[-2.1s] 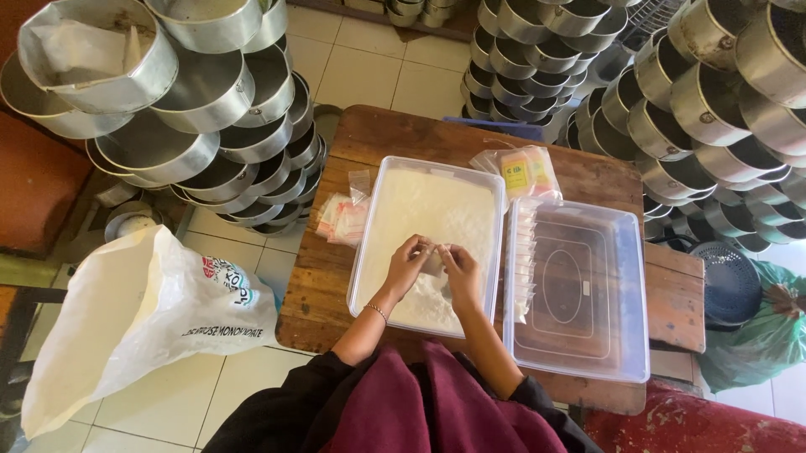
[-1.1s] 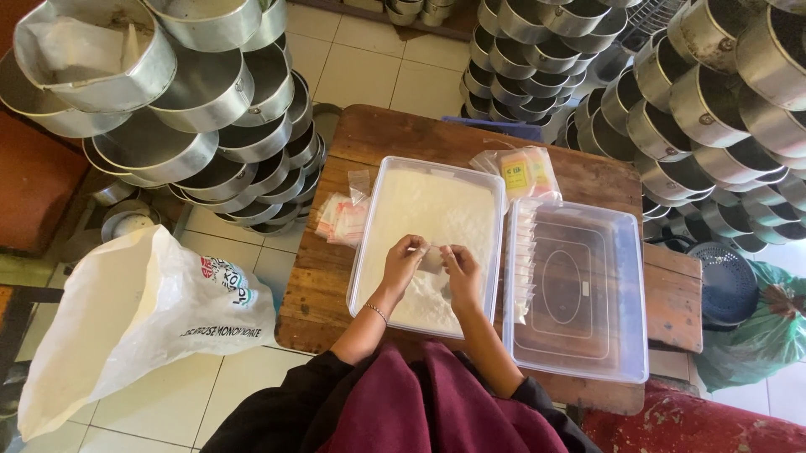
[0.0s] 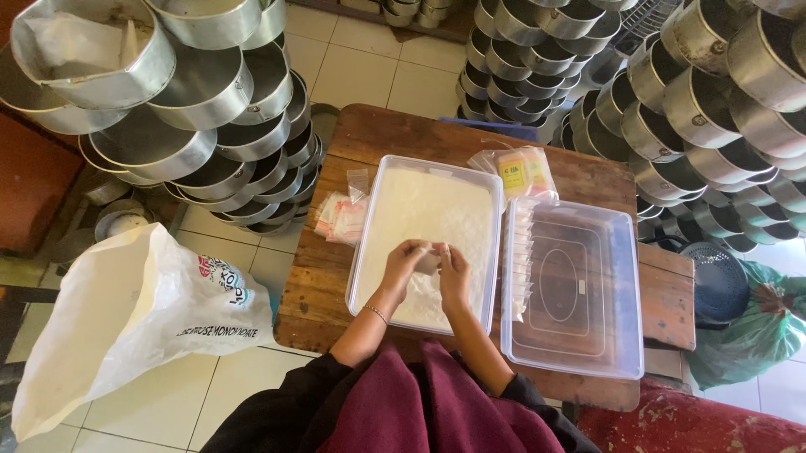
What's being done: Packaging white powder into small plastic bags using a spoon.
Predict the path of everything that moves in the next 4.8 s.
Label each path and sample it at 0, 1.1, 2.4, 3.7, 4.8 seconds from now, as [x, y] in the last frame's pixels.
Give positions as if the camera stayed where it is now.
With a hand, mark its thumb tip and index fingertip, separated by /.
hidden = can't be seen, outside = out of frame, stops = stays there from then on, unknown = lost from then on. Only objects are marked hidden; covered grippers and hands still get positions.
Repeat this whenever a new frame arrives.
small clear plastic bag: [429, 259] [482, 281] [517, 311] hidden hidden
left hand: [432, 247]/[431, 244] [478, 278]/[478, 266] [508, 299]/[506, 297] [363, 238]/[362, 234] [350, 240]/[340, 223]
right hand: [443, 244]/[434, 244] [483, 283]/[487, 282] [510, 311]/[520, 309] [389, 237]/[389, 233] [346, 210]/[353, 208]

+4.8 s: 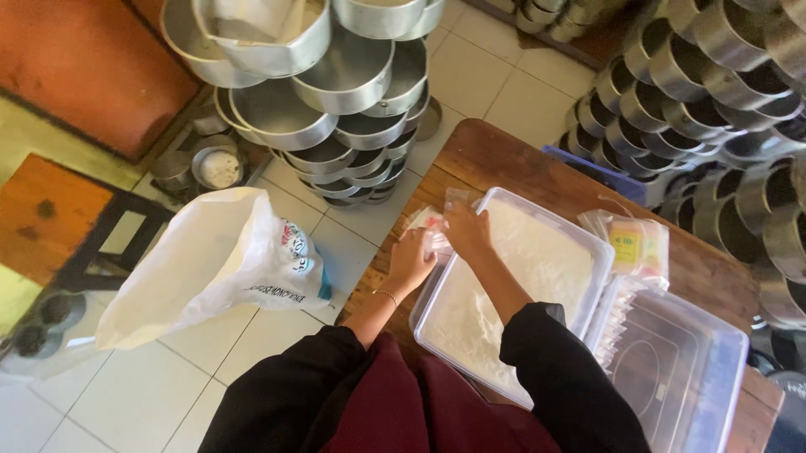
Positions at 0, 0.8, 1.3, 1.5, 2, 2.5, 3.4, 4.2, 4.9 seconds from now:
small clear plastic bag: [437, 226] [473, 262] [523, 295] [525, 307] [536, 332] [528, 335] [520, 340] [510, 333] [486, 315]
left hand: [434, 254]/[430, 234] [468, 262]/[467, 259] [521, 299]/[510, 299] [526, 314]/[515, 313] [536, 336]/[532, 327] [525, 338]/[522, 339] [514, 343]/[506, 341] [508, 329]/[507, 329] [490, 314]/[486, 314]
right hand: [440, 223]/[447, 222] [493, 261]/[507, 244] [508, 316]/[527, 303] [522, 327]/[529, 325] [532, 347]/[534, 345] [531, 347]/[526, 345] [528, 345]/[531, 349] [525, 339]/[527, 342] [546, 361]/[550, 351]

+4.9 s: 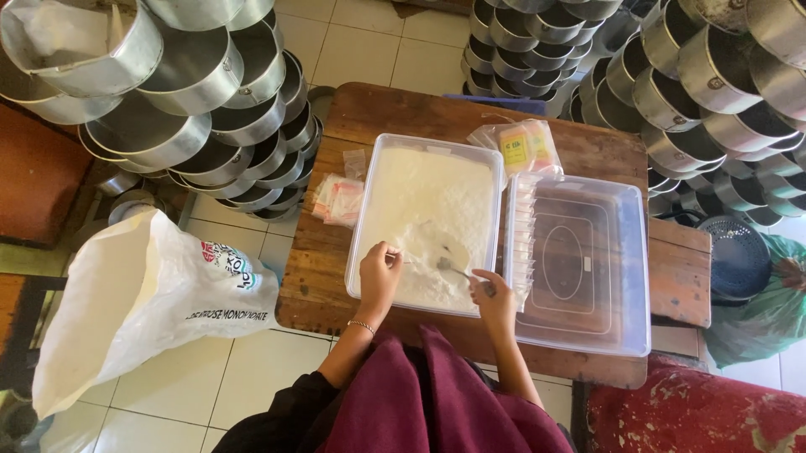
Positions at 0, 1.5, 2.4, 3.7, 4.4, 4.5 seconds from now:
metal spoon: [463, 273] [459, 260] [445, 238] [432, 236] stops
small clear plastic bag: [398, 257] [399, 253] [407, 249] [426, 247] stops
left hand: [402, 255]/[398, 255] [391, 245]/[387, 248] [398, 247]/[395, 248] [421, 244]/[418, 248] [424, 241]/[421, 241] [424, 240]/[422, 241]
right hand: [472, 283]/[474, 273] [501, 261]/[479, 262] [482, 220]/[463, 233] [434, 216]/[437, 231] [432, 225]/[436, 229] [432, 228]/[435, 231]

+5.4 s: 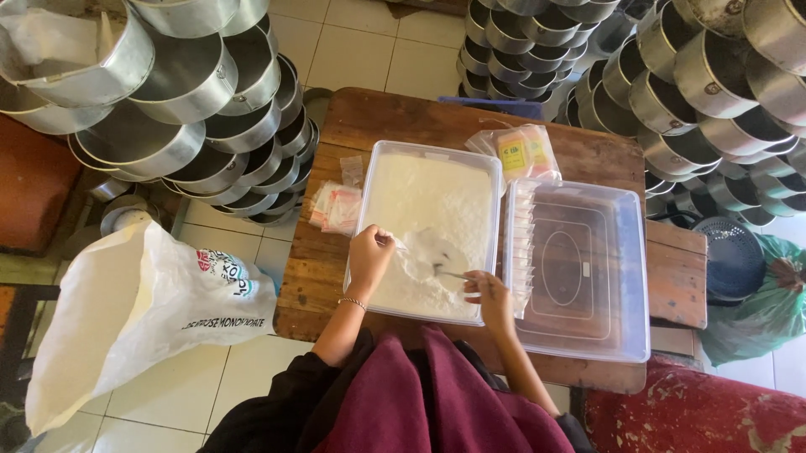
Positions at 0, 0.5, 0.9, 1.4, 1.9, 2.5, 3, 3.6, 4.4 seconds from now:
metal spoon: [457, 276] [455, 275] [460, 268] [464, 265] [463, 263] [463, 259] [452, 248] [439, 244] [426, 251]
small clear plastic bag: [395, 243] [393, 243] [396, 245] [401, 247] [404, 250] [408, 252] [415, 251] stops
left hand: [392, 240]/[388, 240] [390, 240]/[386, 240] [392, 243]/[389, 242] [396, 245]/[392, 244] [400, 247]/[397, 245] [402, 246]/[399, 244] [410, 248]/[409, 247] [417, 249]/[412, 252] [421, 255]/[418, 254]
right hand: [483, 274]/[468, 274] [485, 271]/[468, 273] [502, 269]/[483, 270] [511, 263]/[492, 266] [511, 260]/[491, 264] [516, 253]/[494, 258] [500, 231]/[481, 241] [458, 224]/[451, 238] [429, 241]/[432, 245]

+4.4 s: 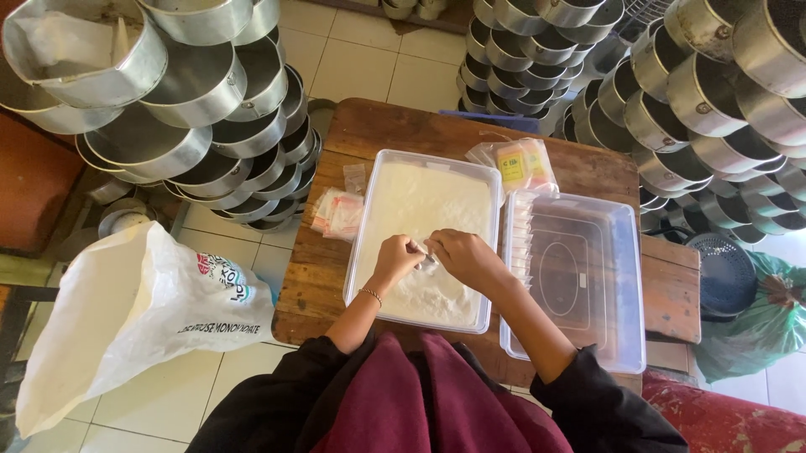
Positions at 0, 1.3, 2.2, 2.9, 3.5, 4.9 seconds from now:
metal spoon: [429, 252] [465, 292] hidden hidden hidden hidden
right hand: [433, 242]/[435, 246] [485, 324]/[489, 321] [435, 273]/[430, 268] [435, 260]/[438, 258] stops

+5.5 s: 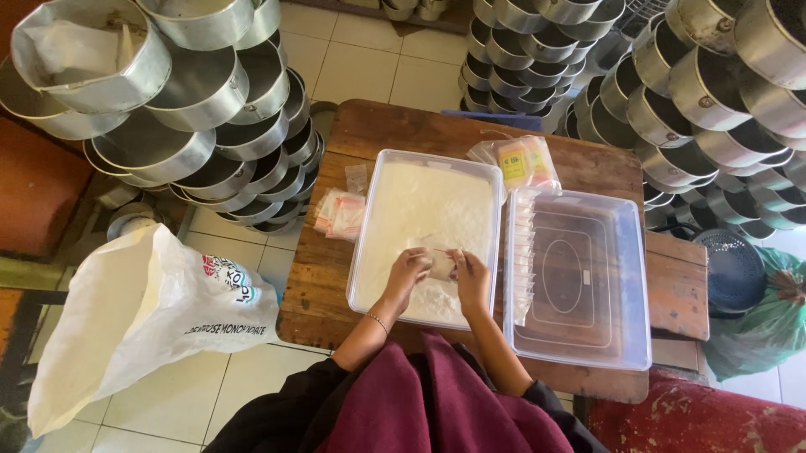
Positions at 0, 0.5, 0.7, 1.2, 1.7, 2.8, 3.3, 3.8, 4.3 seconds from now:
small clear plastic bag: [440, 263] [445, 273] [460, 278] [528, 308] [519, 315] hidden hidden hidden hidden
left hand: [430, 258]/[427, 250] [449, 265]/[448, 260] [457, 273]/[455, 267] [454, 270]/[452, 264] [436, 269]/[435, 265] [349, 233]/[349, 228] [356, 238]/[355, 227] [358, 240]/[355, 231] [359, 241]/[351, 238]
right hand: [456, 252]/[451, 252] [450, 269]/[454, 268] [471, 274]/[472, 272] [532, 304]/[532, 302] [515, 322]/[524, 314] [369, 228]/[369, 226] [344, 204]/[348, 208] [359, 220]/[359, 219] [362, 215]/[366, 213]

